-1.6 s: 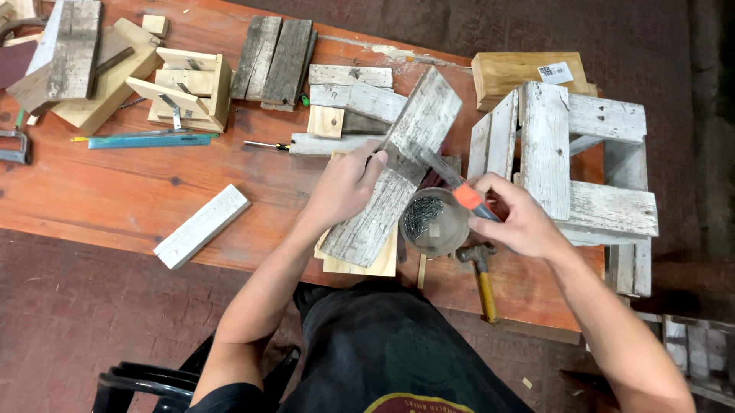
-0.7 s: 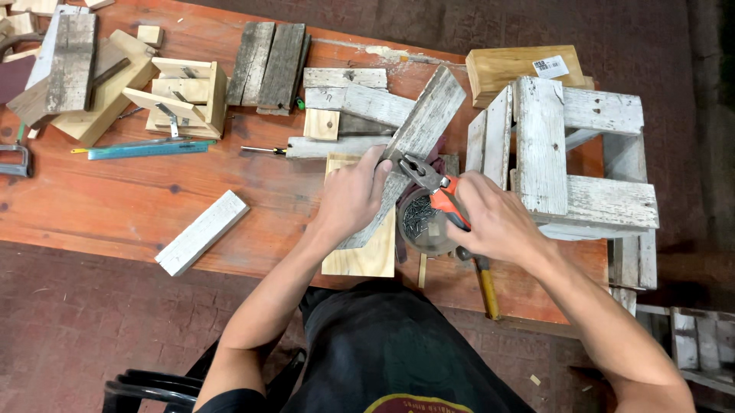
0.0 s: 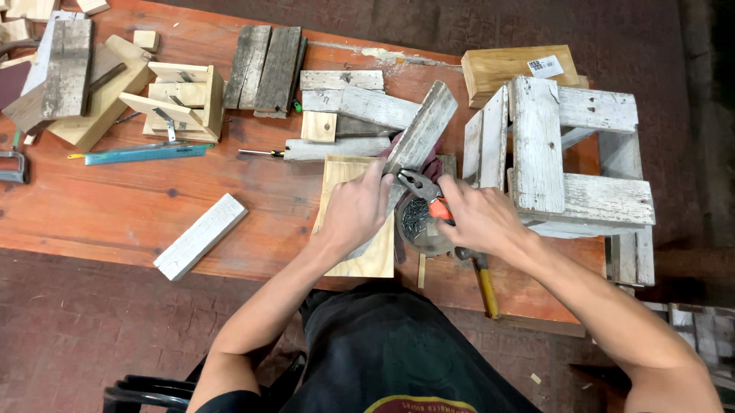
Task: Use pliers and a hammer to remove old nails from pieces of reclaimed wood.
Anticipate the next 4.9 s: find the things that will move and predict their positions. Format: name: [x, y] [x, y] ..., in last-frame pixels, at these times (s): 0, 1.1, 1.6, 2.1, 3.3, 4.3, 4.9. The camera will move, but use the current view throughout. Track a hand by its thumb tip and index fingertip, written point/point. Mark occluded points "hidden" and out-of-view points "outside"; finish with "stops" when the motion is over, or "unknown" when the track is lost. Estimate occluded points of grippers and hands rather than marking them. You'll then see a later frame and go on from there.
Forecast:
weathered gray-white plank with a dark band: [402, 166] [396, 186] [383, 204] [384, 204] [386, 201] [384, 190] [385, 186]
pliers with orange and gray handles: [436, 201] [458, 195] [445, 249] [435, 214] [432, 212] [441, 200] [442, 200]
left hand: [388, 179]/[385, 164] [374, 168]/[384, 168] [389, 182]/[393, 182] [389, 237]/[381, 180] [387, 236]/[387, 180] [379, 222]/[394, 167] [379, 218]/[397, 165]
right hand: [443, 223]/[446, 194] [476, 225]/[466, 186] [451, 234]/[456, 255] [434, 246]/[442, 244] [453, 247]/[440, 222] [465, 233]/[455, 213] [463, 232]/[461, 212]

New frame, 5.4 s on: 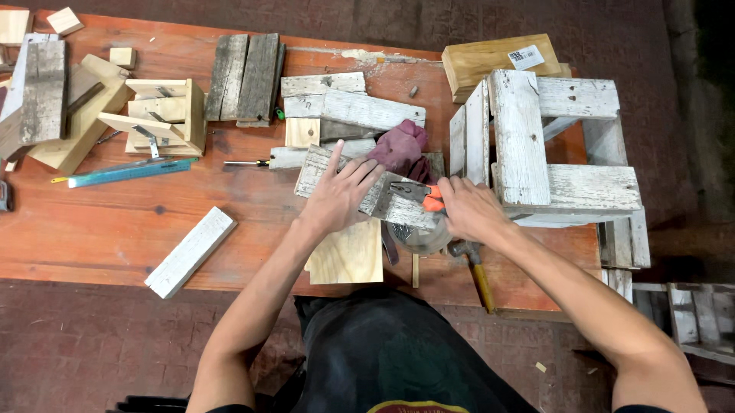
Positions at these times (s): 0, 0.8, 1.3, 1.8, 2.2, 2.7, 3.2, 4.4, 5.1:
weathered gray-white plank with a dark band: [370, 189] [369, 190] [369, 192] [370, 193] [364, 201] [357, 199] [357, 199] [357, 199] [363, 201]
pliers with orange and gray handles: [430, 195] [429, 190] [428, 184] [437, 174] [436, 156] [415, 156] [403, 160] [426, 180] [461, 172]
left hand: [366, 221]/[380, 167] [373, 223]/[377, 165] [373, 225]/[368, 166] [370, 224]/[370, 169] [402, 205]/[391, 179] [387, 164]/[400, 201] [371, 157]/[370, 200] [395, 161]/[409, 206] [371, 233]/[363, 171]
right hand: [451, 221]/[447, 196] [441, 199]/[444, 182] [443, 200]/[448, 185] [446, 199]/[457, 201] [429, 162]/[432, 182] [406, 160]/[405, 188] [397, 171]/[400, 194] [426, 190]/[441, 220] [451, 186]/[456, 194]

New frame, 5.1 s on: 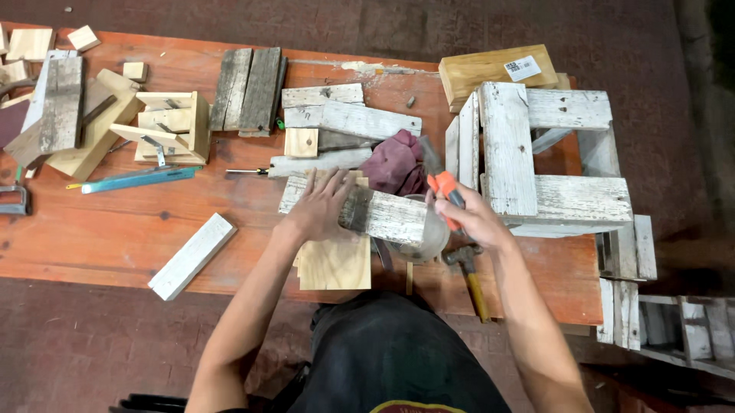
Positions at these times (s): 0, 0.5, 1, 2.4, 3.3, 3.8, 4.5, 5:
weathered gray-white plank with a dark band: [354, 210] [357, 199] [355, 198] [355, 197] [358, 196] [358, 196] [356, 194] [365, 193]
pliers with orange and gray handles: [442, 184] [411, 218] [417, 206] [407, 196] [409, 194] [409, 192] [411, 204] [411, 208]
left hand: [360, 242]/[354, 181] [360, 230]/[353, 171] [360, 230]/[351, 173] [363, 228]/[361, 171] [362, 228]/[363, 174] [363, 227]/[360, 172] [371, 219]/[352, 172] [378, 218]/[361, 169]
right hand: [433, 197]/[438, 205] [414, 238]/[424, 226] [428, 239]/[424, 217] [422, 217]/[420, 192] [423, 211]/[423, 187] [421, 214]/[424, 187] [417, 235]/[422, 221] [421, 238]/[424, 223]

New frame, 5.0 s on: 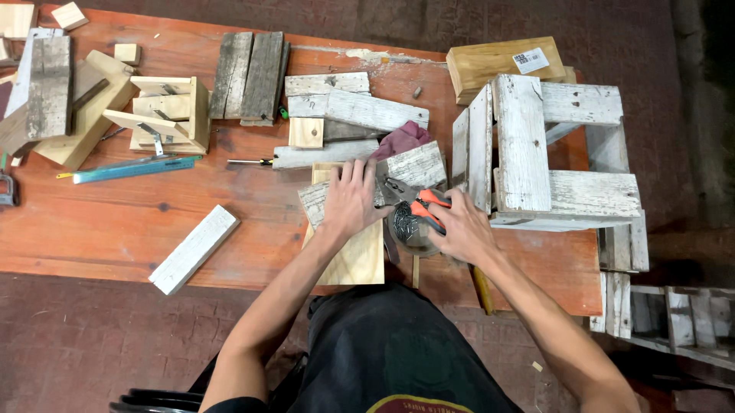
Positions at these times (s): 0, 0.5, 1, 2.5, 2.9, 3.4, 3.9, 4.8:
pliers with orange and gray handles: [421, 202] [419, 199] [418, 201] [411, 194] [408, 196] [414, 195] [460, 197] [474, 238]
left hand: [387, 212]/[372, 161] [387, 213]/[372, 161] [386, 212]/[372, 162] [390, 213]/[360, 165] [392, 212]/[359, 167] [391, 211]/[359, 167] [383, 231]/[385, 174] [394, 225]/[379, 171]
right hand: [431, 232]/[434, 217] [429, 229]/[432, 215] [432, 231]/[429, 211] [423, 229]/[415, 202] [418, 230]/[413, 207] [420, 230]/[415, 206] [445, 209]/[452, 197] [463, 206]/[456, 217]

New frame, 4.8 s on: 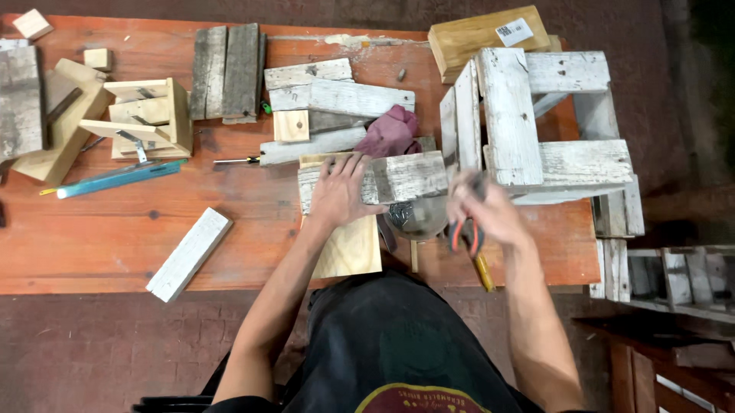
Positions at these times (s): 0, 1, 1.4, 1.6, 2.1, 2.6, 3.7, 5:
pliers with orange and gray handles: [469, 218] [416, 253] stops
claw hammer with yellow handle: [480, 264] [480, 264] [495, 265] [517, 281] [483, 240] [427, 214] [408, 207] [462, 216]
right hand: [455, 186]/[449, 198] [449, 230]/[456, 234] [458, 246]/[471, 236] [469, 242]/[477, 241] [413, 180]/[424, 163] [403, 178]/[411, 165] [394, 184]/[404, 168] [432, 195]/[447, 195]

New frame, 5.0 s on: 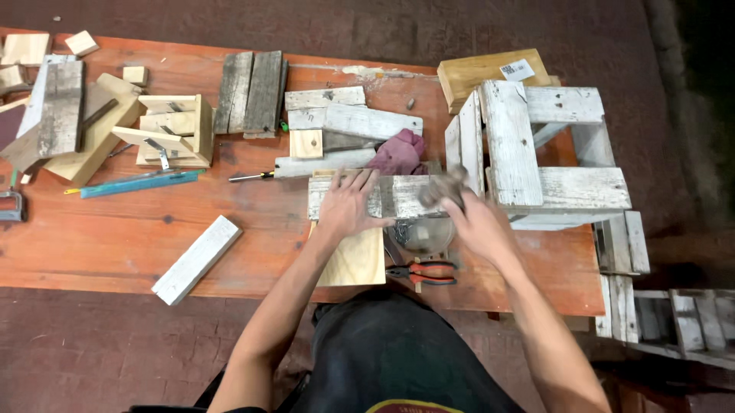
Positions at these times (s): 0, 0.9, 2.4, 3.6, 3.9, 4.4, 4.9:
weathered gray-white plank with a dark band: [380, 197] [372, 185] [368, 193] [364, 192] stops
pliers with orange and gray handles: [419, 272] [419, 272] [413, 190] [406, 168] [405, 165] [398, 165] [392, 162]
claw hammer with yellow handle: [465, 212] [489, 272] [486, 266] stops
left hand: [392, 226]/[377, 173] [377, 163]/[355, 178] [377, 221]/[351, 177] [391, 206]/[390, 179] [385, 224]/[361, 166] [383, 208]/[366, 169] [388, 187]/[386, 180]
right hand: [437, 207]/[452, 210] [473, 266]/[482, 255] [428, 195]/[431, 190] [409, 148]/[416, 141] [414, 140]/[406, 139] [427, 141]/[404, 146] [415, 128]/[394, 118]

